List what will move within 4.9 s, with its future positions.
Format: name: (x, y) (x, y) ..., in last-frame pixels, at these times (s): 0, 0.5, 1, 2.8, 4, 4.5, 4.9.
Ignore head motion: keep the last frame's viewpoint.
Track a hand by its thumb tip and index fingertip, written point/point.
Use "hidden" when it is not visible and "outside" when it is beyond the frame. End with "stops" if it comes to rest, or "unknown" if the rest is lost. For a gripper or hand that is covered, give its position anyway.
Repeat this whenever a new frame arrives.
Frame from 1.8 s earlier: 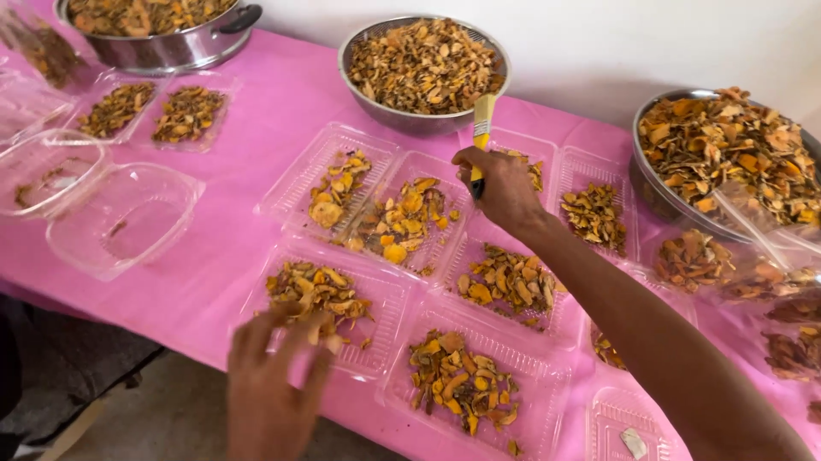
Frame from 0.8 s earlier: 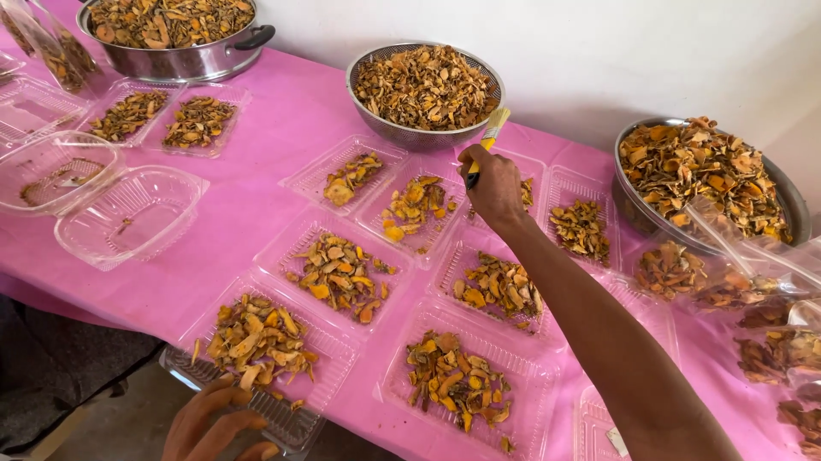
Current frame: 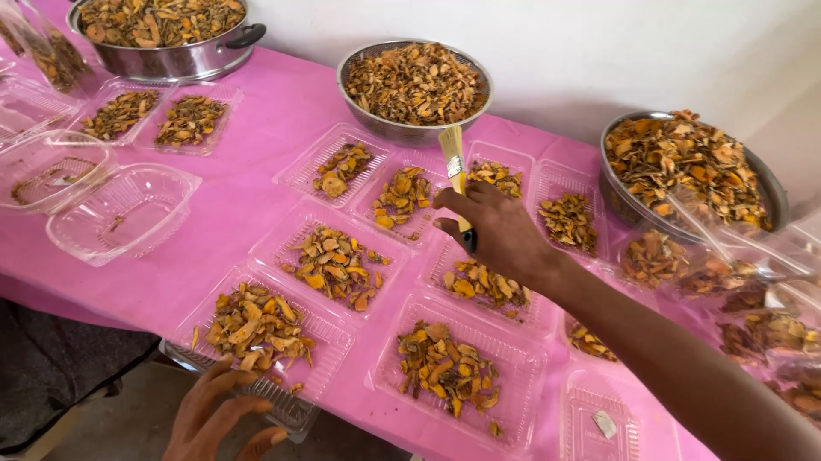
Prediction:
yellow-handled paintbrush: (459, 188) (688, 265) (779, 338) (773, 368) (747, 371) (744, 378) (752, 379)
large open clear clamshell tray of dried slices: (295, 295) (273, 289) (272, 295) (280, 282) (311, 286) stops
left hand: (281, 420)/(266, 405) (238, 398)/(232, 389) (260, 391)/(228, 361) (283, 275)/(288, 259) (371, 389)/(375, 361) (480, 383)/(482, 381) (489, 374)/(486, 376)
right hand: (440, 225)/(436, 207) (647, 301)/(640, 280) (727, 366)/(730, 340) (772, 398)/(725, 336) (771, 393)/(722, 332) (754, 397)/(714, 341) (758, 394)/(722, 344)

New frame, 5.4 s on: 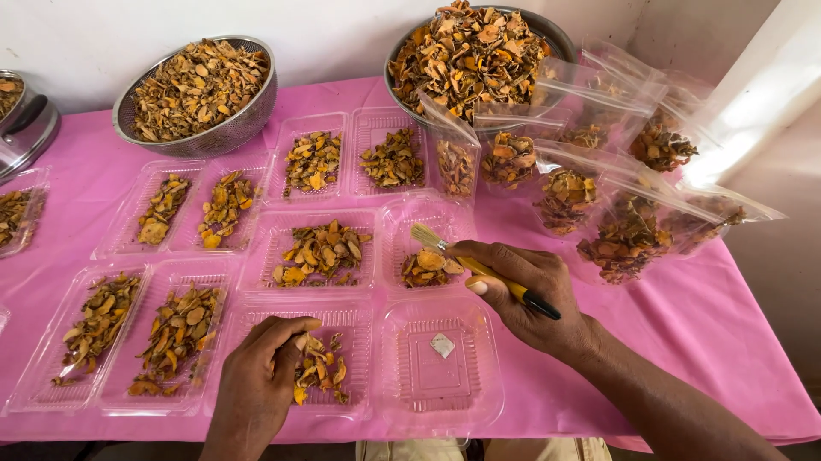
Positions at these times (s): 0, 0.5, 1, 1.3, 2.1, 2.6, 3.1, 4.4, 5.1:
yellow-handled paintbrush: (485, 270) (478, 327) outside (440, 439) outside outside (359, 458) outside outside
dried turmeric slice: (312, 336) (299, 352) (271, 371) (327, 302) hidden hidden hidden hidden hidden
left hand: (296, 341)/(318, 326) (296, 360)/(298, 347) (269, 379)/(272, 361) (330, 311)/(328, 302) (310, 369)/(324, 333) (314, 358)/(312, 359) (293, 349)/(301, 328) (323, 372)/(333, 340) (336, 375)/(336, 354)
right hand: (477, 281)/(456, 248) (466, 349)/(438, 306) outside/(305, 436) (440, 450)/(424, 407) outside/(501, 447) outside/(411, 449) outside/(343, 419) outside/(555, 440) outside/(493, 455)

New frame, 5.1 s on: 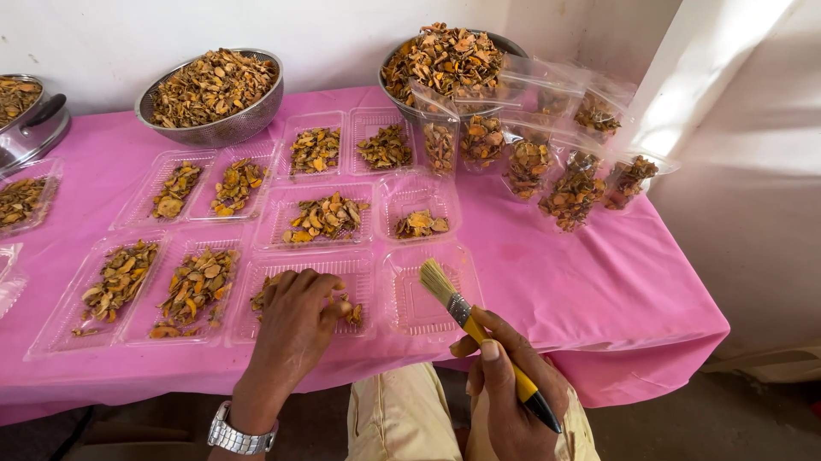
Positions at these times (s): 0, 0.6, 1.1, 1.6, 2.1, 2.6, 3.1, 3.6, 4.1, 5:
yellow-handled paintbrush: (488, 343) (453, 341) (412, 331) (521, 323) (485, 336) (398, 342) (518, 326) (485, 335) (404, 346) (494, 334)
dried turmeric slice: hidden (343, 297) (335, 269) hidden hidden hidden hidden hidden hidden hidden
dried turmeric slice: hidden hidden hidden hidden hidden (339, 277) (395, 221) hidden hidden hidden
dried turmeric slice: hidden hidden hidden hidden hidden hidden hidden (356, 308) (346, 276) hidden
left hand: (342, 309)/(341, 293) (335, 305)/(339, 303) (338, 276)/(340, 264) (360, 273)/(364, 267) (337, 311)/(341, 312) (338, 278)/(344, 278) (386, 224)/(384, 236) (346, 316)/(347, 317) (342, 286)/(345, 276) (300, 336)/(323, 303)
right hand: (494, 345)/(477, 311) (454, 344)/(441, 312) (405, 337)/(400, 303) (525, 325)/(514, 295) (486, 340)/(475, 307) (395, 350)/(389, 316) (523, 329)/(511, 295) (486, 342)/(477, 305) (404, 350)/(392, 320) (500, 339)/(489, 305)

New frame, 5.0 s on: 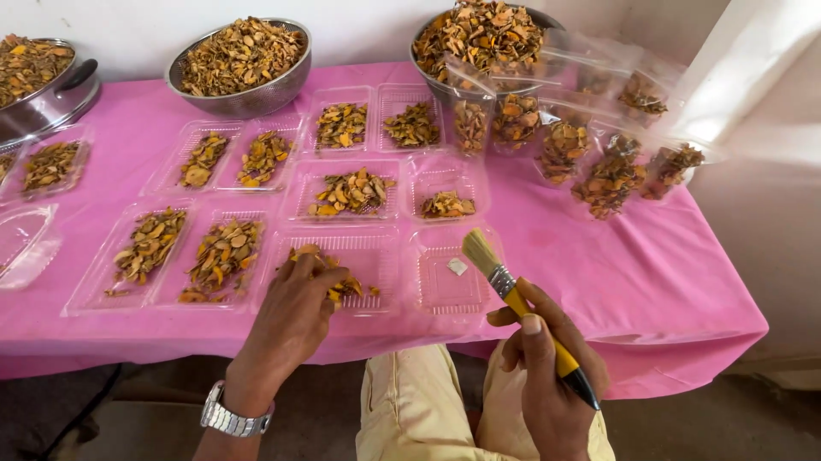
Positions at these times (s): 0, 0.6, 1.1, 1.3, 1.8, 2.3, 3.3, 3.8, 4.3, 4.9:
yellow-handled paintbrush: (527, 315) (511, 316) (376, 317) (387, 311) (555, 298) (523, 316) (390, 316) (391, 304) (545, 296) (537, 310)
dried turmeric slice: hidden (351, 276) (327, 262) (331, 256) (438, 191) hidden hidden hidden hidden hidden
long dried turmeric slice: hidden hidden hidden hidden hidden hidden (336, 251) (332, 250) (438, 194) hidden
left hand: (324, 309)/(347, 277) (350, 278)/(347, 283) (327, 264)/(332, 261) (326, 261)/(332, 255) (438, 193)/(439, 191) (362, 272)/(353, 266) (334, 260)/(338, 252) (332, 261)/(337, 252) (426, 195)/(429, 207) (365, 292)/(365, 294)
right hand: (534, 320)/(523, 286) (511, 322)/(502, 288) (373, 334)/(368, 297) (388, 323)/(385, 286) (560, 305)/(552, 269) (532, 325)/(522, 287) (385, 315)/(375, 286) (390, 308)/(381, 278) (554, 299)/(541, 268) (546, 313)/(530, 283)

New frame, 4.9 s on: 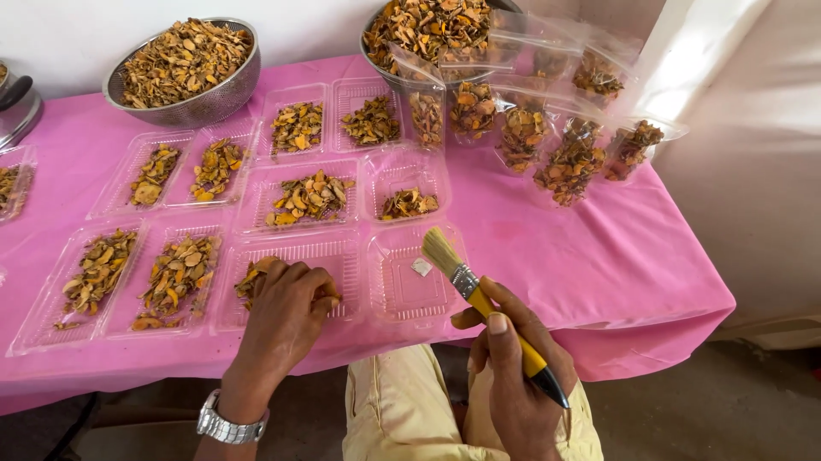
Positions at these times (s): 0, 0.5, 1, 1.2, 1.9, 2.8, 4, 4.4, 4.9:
yellow-handled paintbrush: (493, 314) (428, 321) (484, 302) (505, 303) (507, 325) (384, 290) (495, 309) (456, 292) (535, 303)
dried turmeric slice: hidden (324, 280) (391, 196) hidden hidden hidden hidden hidden hidden
dried turmeric slice: hidden hidden hidden hidden hidden hidden (344, 244) (383, 251) hidden
left hand: (330, 301)/(331, 302) (321, 287)/(320, 287) (387, 199)/(391, 200) (326, 232)/(335, 227) (291, 293)/(284, 293) (325, 262)/(333, 264) (342, 257)/(341, 262) (381, 260)/(380, 259) (309, 240)/(316, 239)
right hand: (500, 318)/(486, 284) (427, 328)/(419, 292) (487, 305)/(475, 273) (515, 307)/(503, 272) (513, 331)/(496, 290) (378, 304)/(377, 264) (493, 313)/(485, 279) (458, 301)/(449, 267) (539, 309)/(528, 273)

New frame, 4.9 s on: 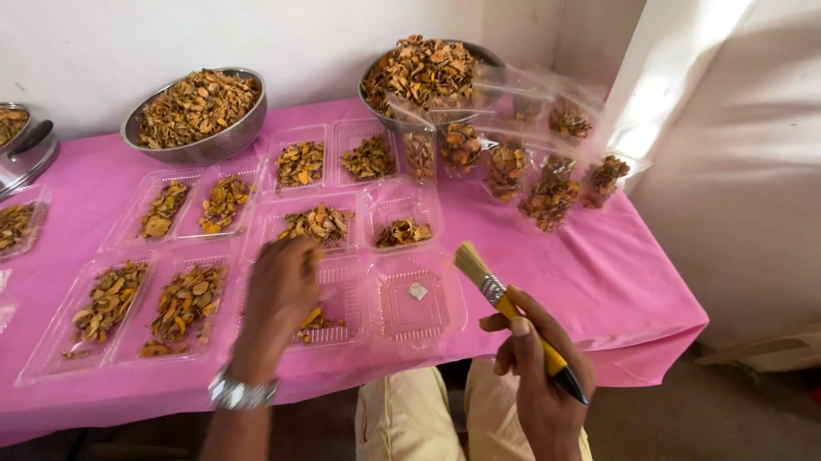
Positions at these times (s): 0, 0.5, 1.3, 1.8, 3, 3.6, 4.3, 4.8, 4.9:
yellow-handled paintbrush: (518, 320) (454, 334) (352, 326) (357, 319) (406, 339) (342, 330) (500, 312) (463, 329) (461, 330)
dried turmeric slice: hidden hidden (275, 304) (301, 295) hidden hidden hidden hidden hidden
bright orange turmeric slice: hidden hidden hidden hidden (291, 294) (285, 288) (391, 237) stops
left hand: (310, 268)/(317, 268) (264, 293)/(268, 289) (272, 316)/(272, 300) (295, 314)/(296, 311) (298, 305)/(299, 297) (296, 299)/(306, 296) (311, 264)/(316, 252) (311, 317)/(318, 307) (310, 312)/(316, 303)
right hand: (521, 325)/(512, 293) (449, 342)/(443, 309) (344, 337)/(339, 302) (348, 328)/(343, 297) (399, 346)/(395, 312) (334, 339)/(326, 307) (504, 316)/(498, 283) (466, 335)/(458, 300) (461, 334)/(454, 301)

